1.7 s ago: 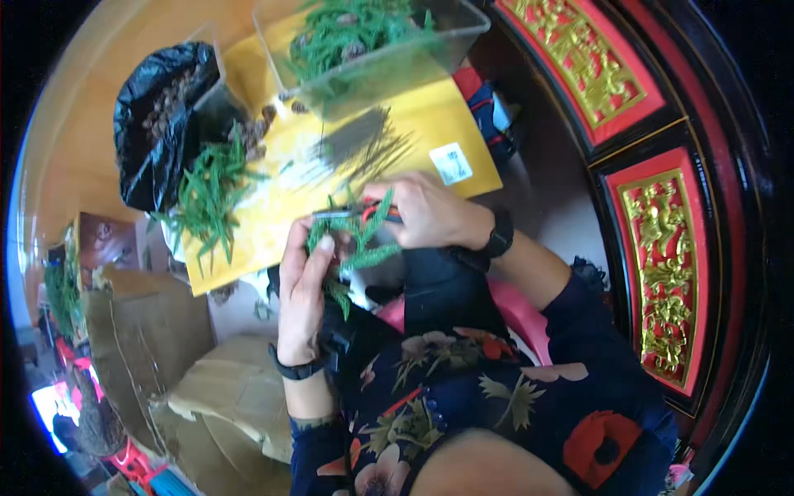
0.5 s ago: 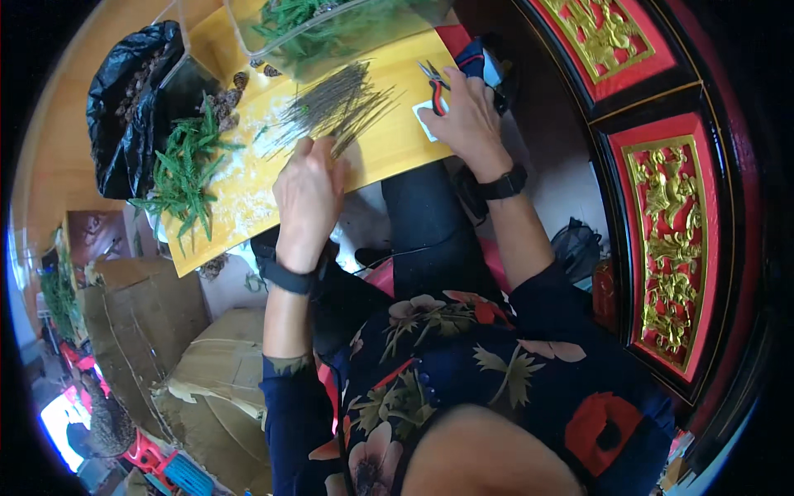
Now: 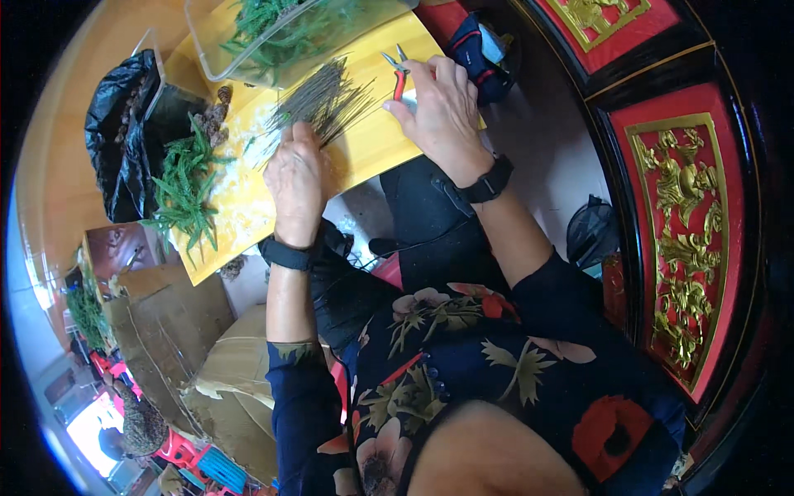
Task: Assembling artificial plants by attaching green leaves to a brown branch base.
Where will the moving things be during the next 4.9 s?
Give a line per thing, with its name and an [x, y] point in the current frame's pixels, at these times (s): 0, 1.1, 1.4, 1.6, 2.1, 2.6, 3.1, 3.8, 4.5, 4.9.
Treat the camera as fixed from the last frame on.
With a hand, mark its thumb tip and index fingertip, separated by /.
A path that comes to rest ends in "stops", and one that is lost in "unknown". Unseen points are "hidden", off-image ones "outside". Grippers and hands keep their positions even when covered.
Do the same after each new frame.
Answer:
thin dark wire: hidden hidden [379, 85] [369, 93] [331, 134] [322, 154] [322, 154] [325, 155] [321, 161] [319, 163]
small brown pine cone: hidden [215, 140] [215, 140] [200, 126] [251, 148] [306, 152] [305, 152] [316, 159] [311, 162] [305, 166]
left hand: [313, 147]/[310, 142] [183, 209]/[176, 205] [211, 161]/[209, 153] [214, 145]/[213, 136] [258, 155]/[246, 148] [310, 162]/[292, 140] [309, 163]/[290, 144] [309, 166]/[301, 147] [290, 167]/[300, 147] [287, 177]/[291, 154]
right hand: [397, 100]/[409, 67] [401, 95]/[390, 104] [392, 100]/[383, 109] [380, 102]/[372, 113] [358, 127]/[352, 125] [343, 155]/[336, 147] [341, 155]/[338, 148] [339, 158]/[341, 154] [337, 160]/[340, 156] [336, 159]/[334, 153]

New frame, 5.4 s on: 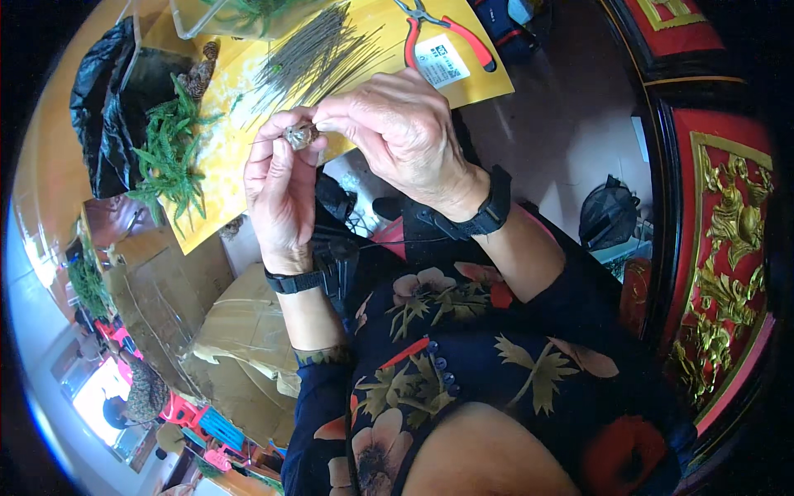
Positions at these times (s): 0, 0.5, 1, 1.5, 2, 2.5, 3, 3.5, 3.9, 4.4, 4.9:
thin dark wire: [283, 135] [289, 132] [297, 129] [290, 126] [292, 121] [295, 127] [325, 107] [326, 111] [326, 114] [327, 118] [329, 126]
small brown pine cone: [299, 135] [306, 135] [303, 143] [306, 136] [310, 133] [313, 144] [341, 135] [341, 128] [325, 143] [324, 149] [329, 145]
left hand: [277, 144]/[291, 116] [279, 140]/[296, 118] [275, 138]/[292, 121] [278, 131]/[299, 115] [279, 124]/[302, 108] [293, 135]/[304, 117] [329, 128]/[298, 99] [332, 120]/[351, 111] [314, 134]/[328, 118] [308, 144]/[330, 134] [319, 138]/[337, 139]
right hand: [338, 119]/[331, 115] [338, 118]/[336, 113] [337, 121]/[334, 114] [337, 114]/[335, 109] [338, 111]/[338, 103] [338, 116]/[337, 107] [336, 117]/[335, 110] [344, 106]/[347, 107] [337, 120]/[334, 116] [344, 125]/[323, 121] [345, 128]/[330, 122]

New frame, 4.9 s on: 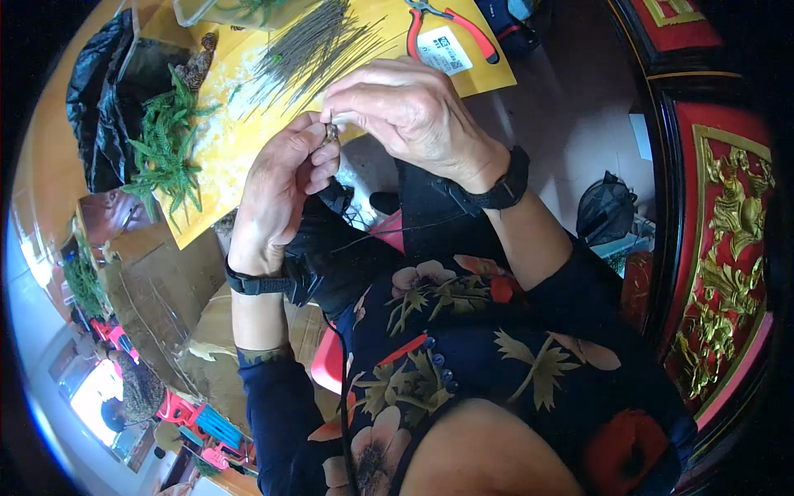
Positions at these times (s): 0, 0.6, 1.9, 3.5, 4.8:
thin dark wire: [330, 114] [330, 104] hidden hidden [414, 257]
small brown pine cone: [330, 133] [328, 126] [319, 124] hidden [404, 277]
green artificial pine sprig: hidden hidden hidden [174, 130] [297, 317]
left hand: [319, 126]/[338, 128] [315, 119]/[334, 124] [331, 126]/[324, 127] [176, 157]/[157, 140] [253, 325]/[238, 309]

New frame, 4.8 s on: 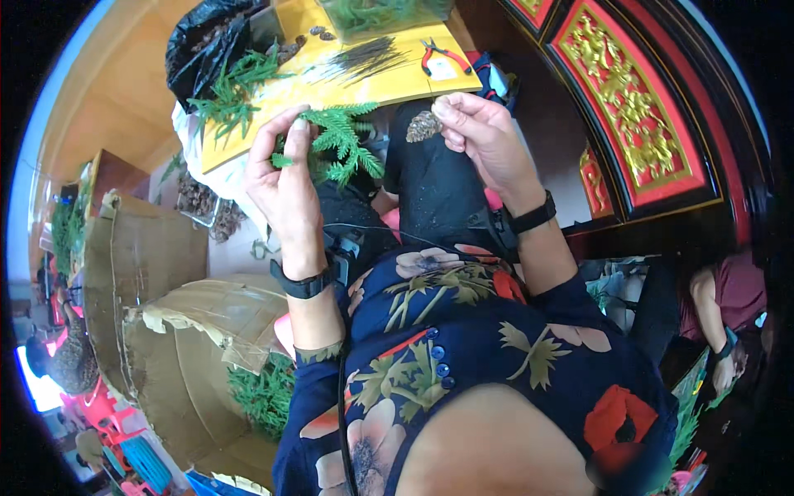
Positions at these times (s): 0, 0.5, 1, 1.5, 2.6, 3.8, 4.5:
thin dark wire: [433, 99] [455, 110] [453, 108] [467, 94] [453, 107] hidden hidden
small brown pine cone: [423, 126] [445, 141] [443, 137] [455, 129] [444, 135] [408, 187] [418, 141]
green artificial pine sprig: [335, 139] [320, 157] [312, 145] [233, 154] [268, 115] [371, 154] [375, 119]
left hand: [301, 125]/[299, 110] [280, 136]/[280, 131] [272, 144]/[255, 127] [189, 179]/[170, 164] [247, 153]/[226, 134] [365, 138]/[324, 102] [352, 132]/[344, 116]
right hand: [440, 112]/[429, 114] [462, 121]/[453, 122] [463, 119]/[452, 120] [477, 109]/[466, 110] [464, 115]/[454, 116] [421, 155]/[407, 155] [442, 120]/[416, 110]

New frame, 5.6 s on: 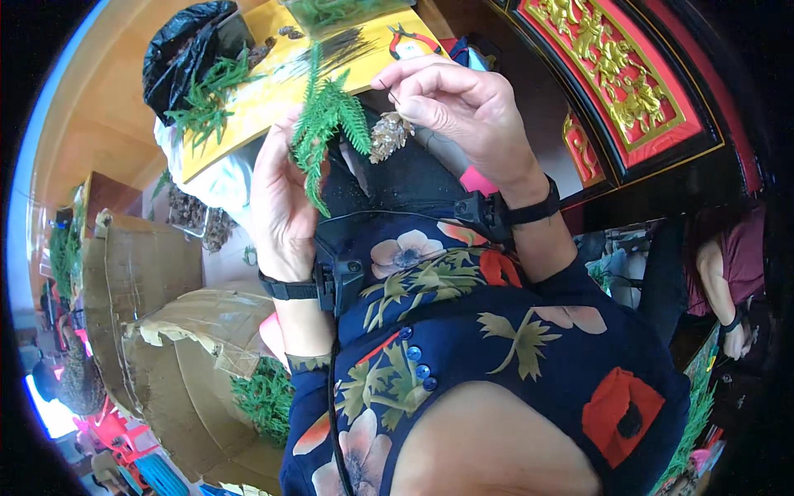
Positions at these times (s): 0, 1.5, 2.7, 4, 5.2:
small brown pine cone: [388, 135] [393, 132] [401, 150] [371, 142] [389, 144]
green artificial pine sprig: [326, 114] [326, 105] [373, 111] [354, 120] [368, 123]
left hand: [290, 128]/[301, 114] [279, 126]/[270, 102] [294, 119]/[287, 103] [349, 117]/[341, 108] [336, 120]/[332, 116]
right hand: [409, 104]/[399, 108] [406, 102]/[391, 106] [409, 123]/[408, 126] [379, 124]/[382, 121] [395, 115]/[398, 113]

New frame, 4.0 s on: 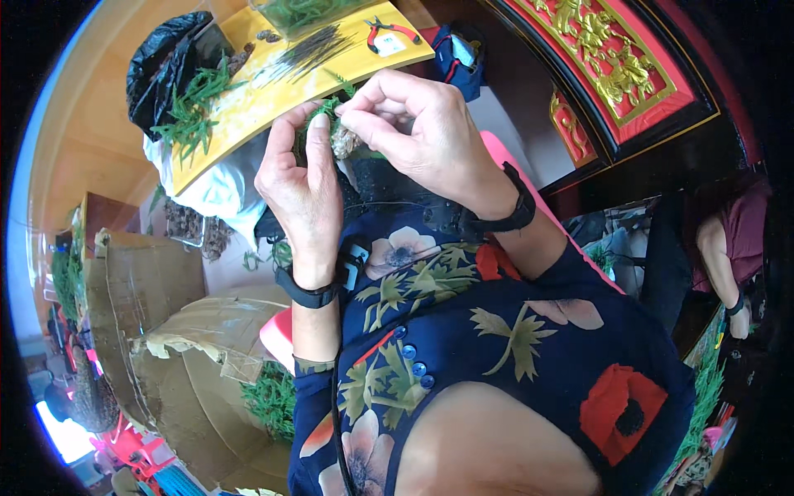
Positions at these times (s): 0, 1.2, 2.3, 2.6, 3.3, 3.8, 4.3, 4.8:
thin dark wire: hidden hidden hidden [330, 110] [311, 99] [311, 102] [319, 100] [324, 101]
small brown pine cone: [345, 139] [364, 139] [364, 147] [350, 142] [345, 134] [341, 128] [343, 130] [345, 140]
green artificial pine sprig: [326, 118] [341, 120] [341, 130] [332, 140] [330, 133] [321, 131] [321, 137] [338, 145]
left hand: [321, 116]/[313, 107] [309, 120]/[305, 117] [330, 124]/[332, 112] [318, 124]/[322, 110] [309, 124]/[314, 107] [317, 123]/[312, 109] [323, 119]/[321, 111] [322, 120]/[324, 109]
right hand: [351, 119]/[355, 117] [367, 108]/[370, 106] [364, 118]/[374, 111] [356, 137]/[365, 121] [358, 123]/[345, 104] [349, 131]/[355, 105] [352, 132]/[347, 104] [353, 101]/[348, 85]

